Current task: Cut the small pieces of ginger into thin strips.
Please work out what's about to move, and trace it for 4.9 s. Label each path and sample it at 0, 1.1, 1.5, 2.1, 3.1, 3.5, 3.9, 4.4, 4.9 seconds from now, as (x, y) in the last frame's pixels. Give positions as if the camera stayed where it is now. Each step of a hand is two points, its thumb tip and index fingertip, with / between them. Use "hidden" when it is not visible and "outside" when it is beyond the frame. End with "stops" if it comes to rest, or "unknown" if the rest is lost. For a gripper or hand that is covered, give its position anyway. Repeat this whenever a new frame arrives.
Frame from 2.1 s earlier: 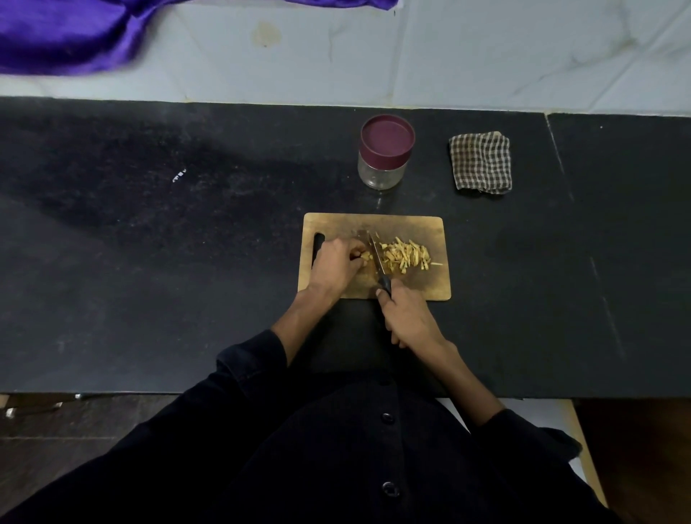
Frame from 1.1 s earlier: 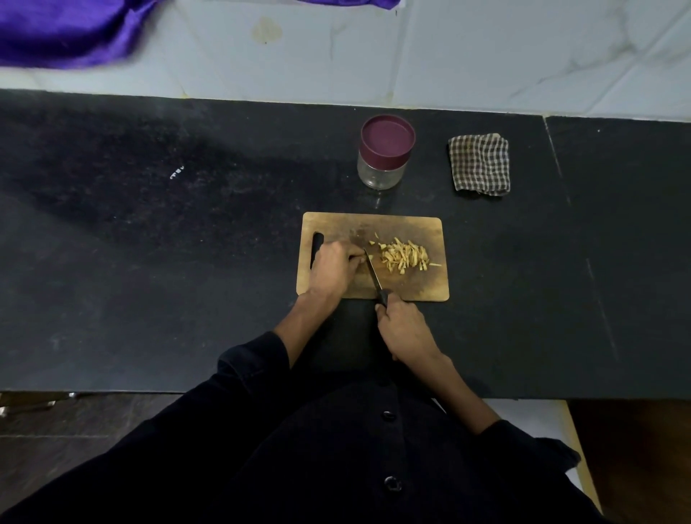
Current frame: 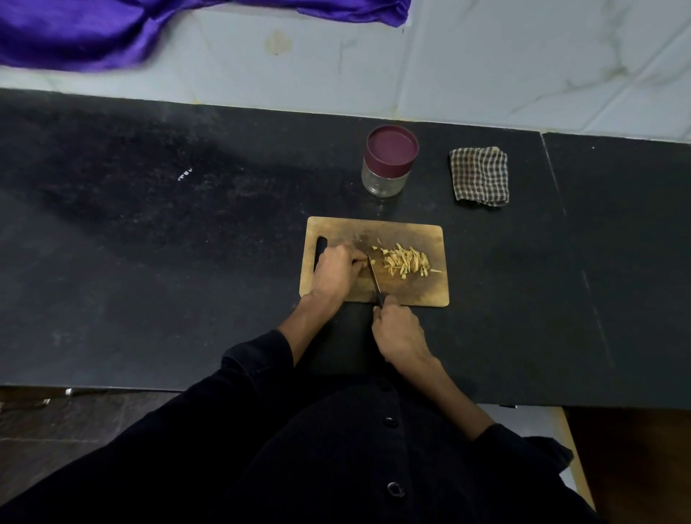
black-handled knife: (379, 292) (379, 276) (373, 275) (387, 284) (373, 280) (387, 287) (385, 287) (371, 289) (404, 283)
left hand: (360, 263)/(365, 257) (359, 264)/(364, 256) (359, 264)/(364, 259) (360, 265)/(364, 252) (357, 264)/(363, 258) (359, 265)/(363, 260) (354, 257)/(360, 250) (333, 245)/(341, 239) (354, 252)/(365, 237)
right hand: (375, 305)/(380, 309) (373, 289)/(377, 297) (369, 289)/(375, 296) (381, 296)/(384, 307) (369, 294)/(375, 305) (380, 299)/(384, 312) (382, 300)/(383, 313) (370, 301)/(376, 307) (401, 293)/(409, 295)

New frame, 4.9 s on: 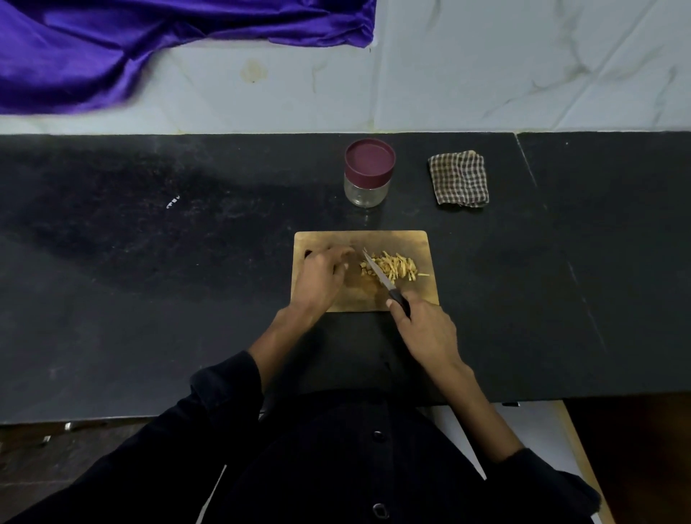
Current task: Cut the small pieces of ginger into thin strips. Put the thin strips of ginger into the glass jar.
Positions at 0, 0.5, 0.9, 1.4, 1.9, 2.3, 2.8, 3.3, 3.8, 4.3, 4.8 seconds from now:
black-handled knife: (391, 288) (403, 289) (416, 282) (471, 272) stops
clear glass jar: (367, 189) (367, 189) (367, 189) (367, 189) (367, 189) (367, 189) (363, 187) (344, 227) (332, 268) (342, 267) (352, 268)
maroon jar lid: (370, 161) (370, 161) (370, 161) (370, 161) (370, 161) (370, 161) (364, 159) (375, 226) (363, 277) (370, 272) (384, 272)
left hand: (340, 262)/(350, 247) (345, 261)/(358, 242) (366, 262)/(380, 243) (423, 267)/(416, 237) (414, 271)/(408, 241) (365, 232)/(353, 198) (338, 208)/(328, 175) (325, 201)/(325, 200) (331, 240)/(336, 242) (338, 230)/(354, 251) (353, 231)/(366, 251)
right hand: (389, 298)/(398, 300) (407, 296)/(410, 303) (428, 286)/(422, 287) (475, 275)/(477, 279) (478, 272)/(486, 272) (394, 208)/(411, 182) (343, 178)/(362, 136) (362, 210)/(381, 205) (351, 257)/(364, 250) (358, 269)/(382, 229) (374, 277)/(393, 236)

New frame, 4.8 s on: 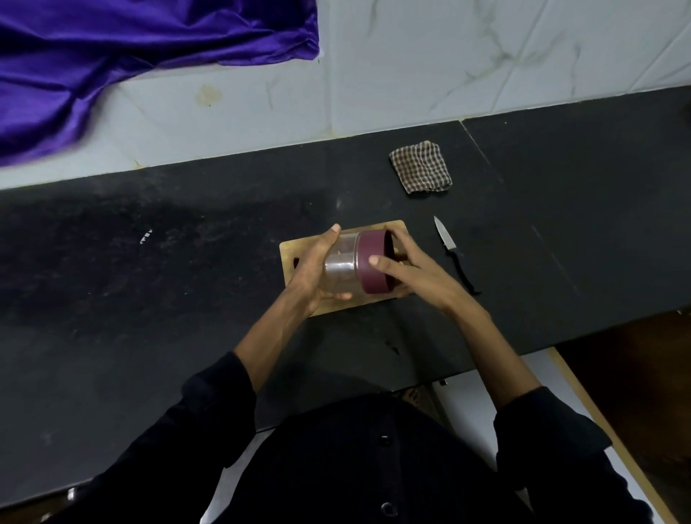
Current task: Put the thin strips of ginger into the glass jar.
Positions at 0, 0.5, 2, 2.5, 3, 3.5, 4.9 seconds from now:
clear glass jar: (344, 264) (354, 264) (402, 242) (335, 255) (318, 259) stops
maroon jar lid: (376, 261) (388, 262) (515, 256) stops
left hand: (341, 226)/(355, 245) (353, 229)/(366, 246) (408, 205)/(417, 224) (304, 235)/(316, 235) (333, 289)/(311, 235) (336, 284)/(307, 233) (336, 284)/(312, 235)
right hand: (370, 265)/(379, 225) (384, 264)/(394, 225) (464, 251)/(481, 206) (324, 272)/(352, 222) (306, 282)/(320, 221) (400, 271)/(403, 247) (333, 232)/(331, 221)

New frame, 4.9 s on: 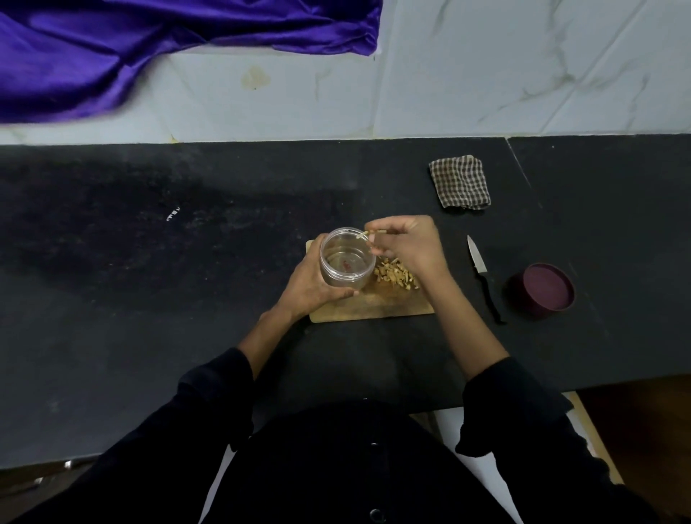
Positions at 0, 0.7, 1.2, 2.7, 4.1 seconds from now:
bunch of thin ginger strips: (393, 272) (393, 272) (393, 272) (344, 262) (357, 263)
right hand: (367, 240)/(366, 229) (358, 236)/(353, 238) (405, 259)/(402, 245) (359, 232)/(351, 224) (399, 267)/(389, 264)

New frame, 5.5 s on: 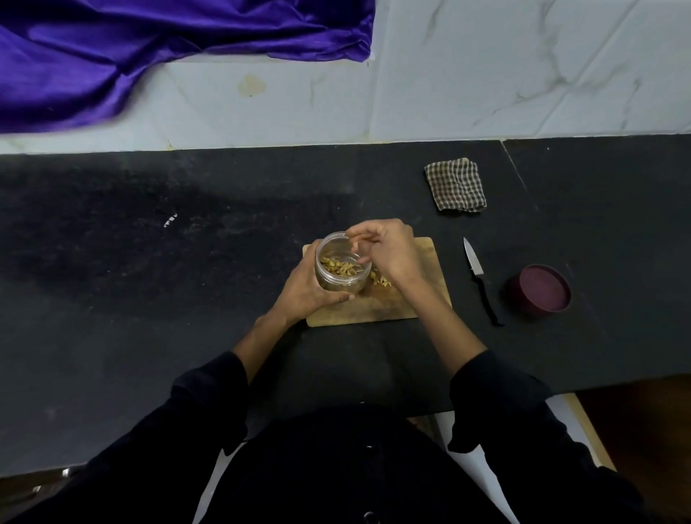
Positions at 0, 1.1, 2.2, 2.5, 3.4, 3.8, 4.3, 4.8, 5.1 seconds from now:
left hand: (357, 299)/(339, 244) (347, 298)/(324, 242) stops
right hand: (362, 241)/(350, 232) (435, 275)/(418, 262) (401, 295)/(383, 272) (398, 295)/(386, 281) (354, 243)/(341, 235) (398, 256)/(393, 249) (407, 297)/(386, 277) (407, 304)/(395, 296) (401, 293)/(395, 294)

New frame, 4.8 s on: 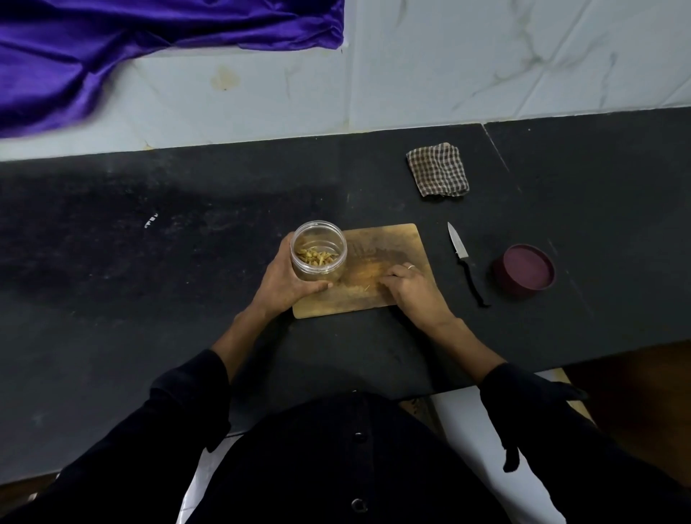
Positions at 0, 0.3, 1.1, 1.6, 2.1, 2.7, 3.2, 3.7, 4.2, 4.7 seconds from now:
clear glass jar: (318, 253) (318, 252) (323, 248) (353, 247) (460, 252) (464, 246) (393, 248) (337, 254) stops
maroon jar lid: (526, 270) (526, 270) (526, 270) (526, 270) (530, 266) (526, 264) (453, 234) (363, 240) stops
bunch of thin ginger strips: (316, 257) (317, 258) (321, 249) (352, 253) (455, 258) (461, 253) (381, 266) (330, 270) stops
left hand: (332, 287)/(307, 233) (332, 288)/(307, 233) (339, 281)/(316, 231) (368, 283)/(344, 226) (463, 288)/(456, 230) (465, 279)/(456, 225) (400, 285)/(383, 224) (344, 290)/(334, 227) (348, 285)/(333, 219) (350, 286)/(336, 219)
right hand: (393, 291)/(381, 283) (387, 281)/(381, 282) (340, 226)/(330, 221) (376, 228)/(368, 216) (517, 269)/(528, 241) (501, 279)/(522, 238) (446, 236)/(447, 193) (363, 261)/(347, 209) (353, 218)/(356, 204) (370, 255)/(357, 203)

